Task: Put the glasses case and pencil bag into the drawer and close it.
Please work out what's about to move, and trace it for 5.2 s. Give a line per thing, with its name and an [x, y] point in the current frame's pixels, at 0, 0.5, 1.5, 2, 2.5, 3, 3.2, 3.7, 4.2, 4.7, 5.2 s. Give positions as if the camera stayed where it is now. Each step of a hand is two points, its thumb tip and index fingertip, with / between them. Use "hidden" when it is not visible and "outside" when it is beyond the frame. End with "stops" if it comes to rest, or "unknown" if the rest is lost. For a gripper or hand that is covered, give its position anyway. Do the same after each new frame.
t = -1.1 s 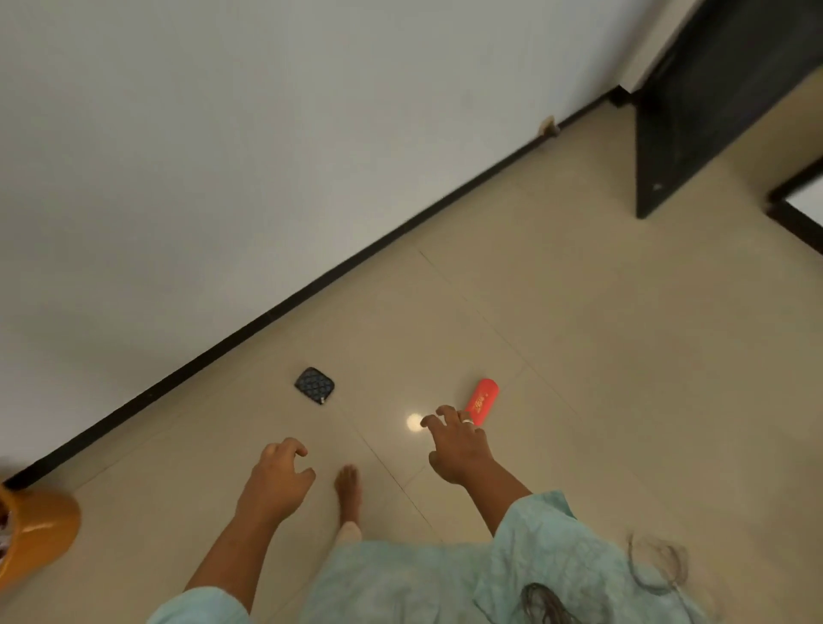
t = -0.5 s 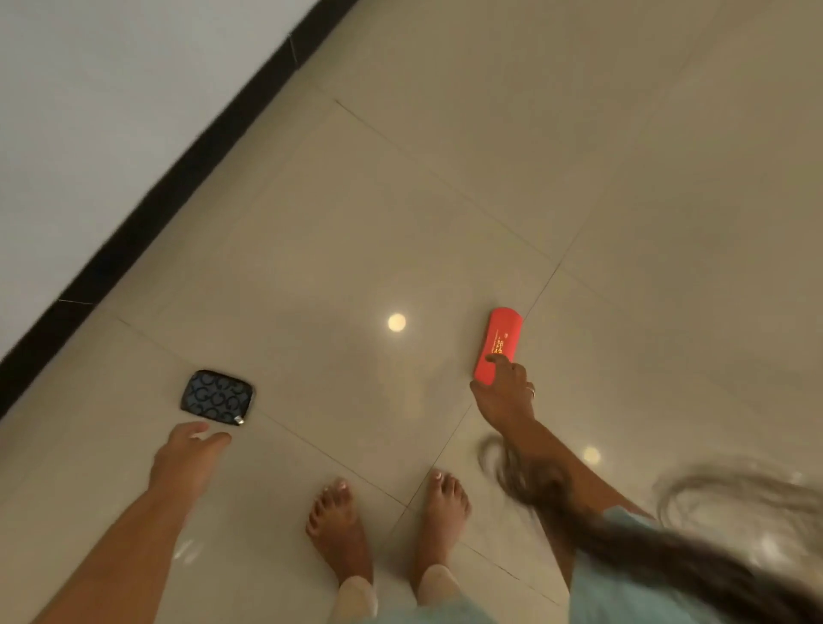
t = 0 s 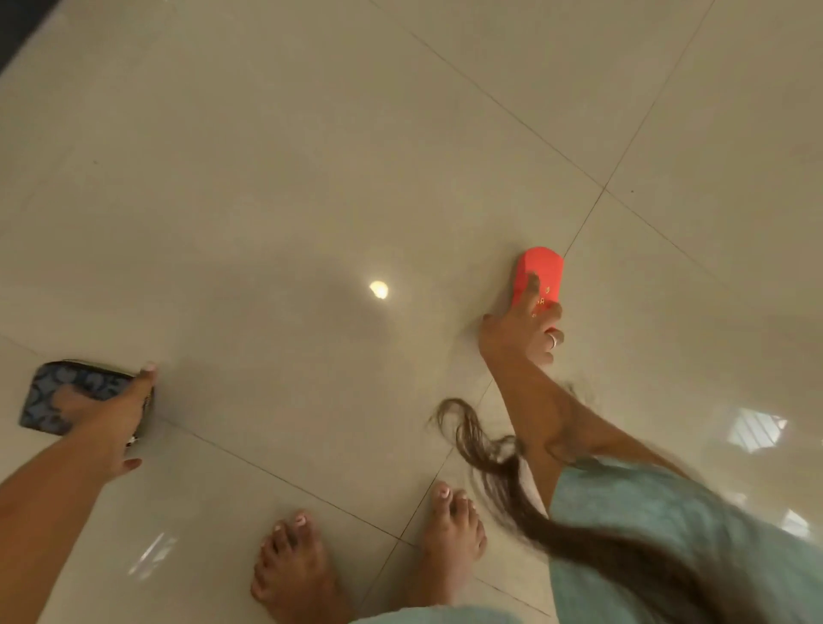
red glasses case: [536, 296] [473, 298] [355, 365] hidden hidden hidden hidden hidden hidden hidden hidden
dark patterned zip pencil bag: [85, 401] [147, 334] [256, 402] hidden hidden hidden hidden hidden hidden hidden hidden
left hand: [157, 361]/[95, 394] [212, 358]/[151, 340] [298, 420]/[227, 373] unknown
right hand: [493, 319]/[535, 280] [449, 333]/[490, 279] [325, 401]/[380, 339] unknown

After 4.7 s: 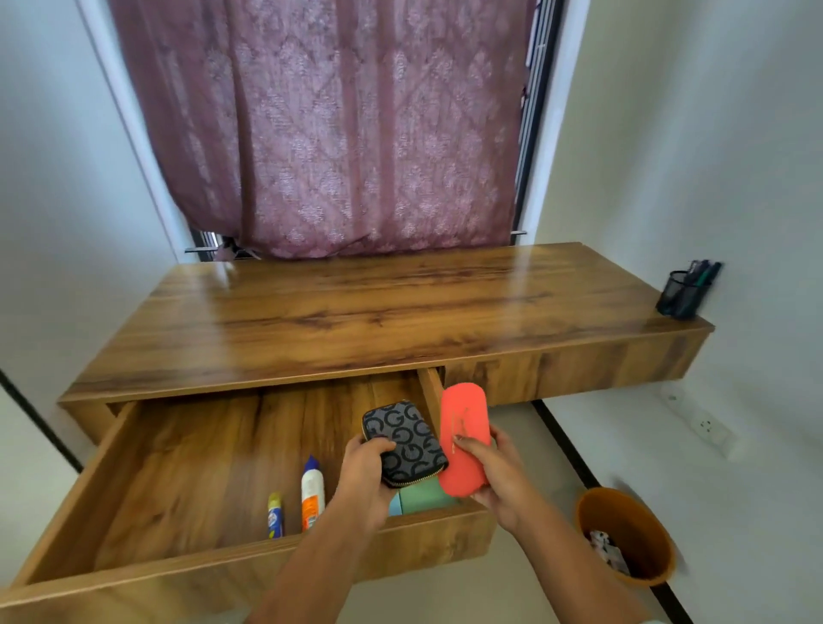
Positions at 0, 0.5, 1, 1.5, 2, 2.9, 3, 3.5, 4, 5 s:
red glasses case: [464, 439] [395, 423] [394, 431] [394, 431] [399, 426] [408, 417] [409, 417] [410, 426] stops
dark patterned zip pencil bag: [404, 443] [335, 420] [330, 421] [340, 425] [351, 429] [367, 437] stops
wooden drawer: [257, 482] [257, 482] [257, 482] [257, 482] [257, 482] [257, 482] [257, 482] [257, 482] [274, 481] [279, 474]
left hand: [396, 448]/[388, 430] [328, 424]/[323, 412] [320, 424]/[314, 411] [331, 427]/[323, 414] [345, 431]/[333, 418] [367, 440]/[346, 435] [367, 441]/[348, 433] [323, 479]/[323, 453] [283, 575]/[272, 545] [257, 598]/[264, 527]
right hand: [451, 442]/[472, 423] [384, 422]/[408, 405] [382, 428]/[410, 409] [388, 430]/[409, 402] [396, 445]/[400, 410] [393, 448]/[406, 410] [384, 455]/[391, 414] [330, 492]/[334, 460] [336, 585]/[335, 537] [372, 576]/[355, 517]

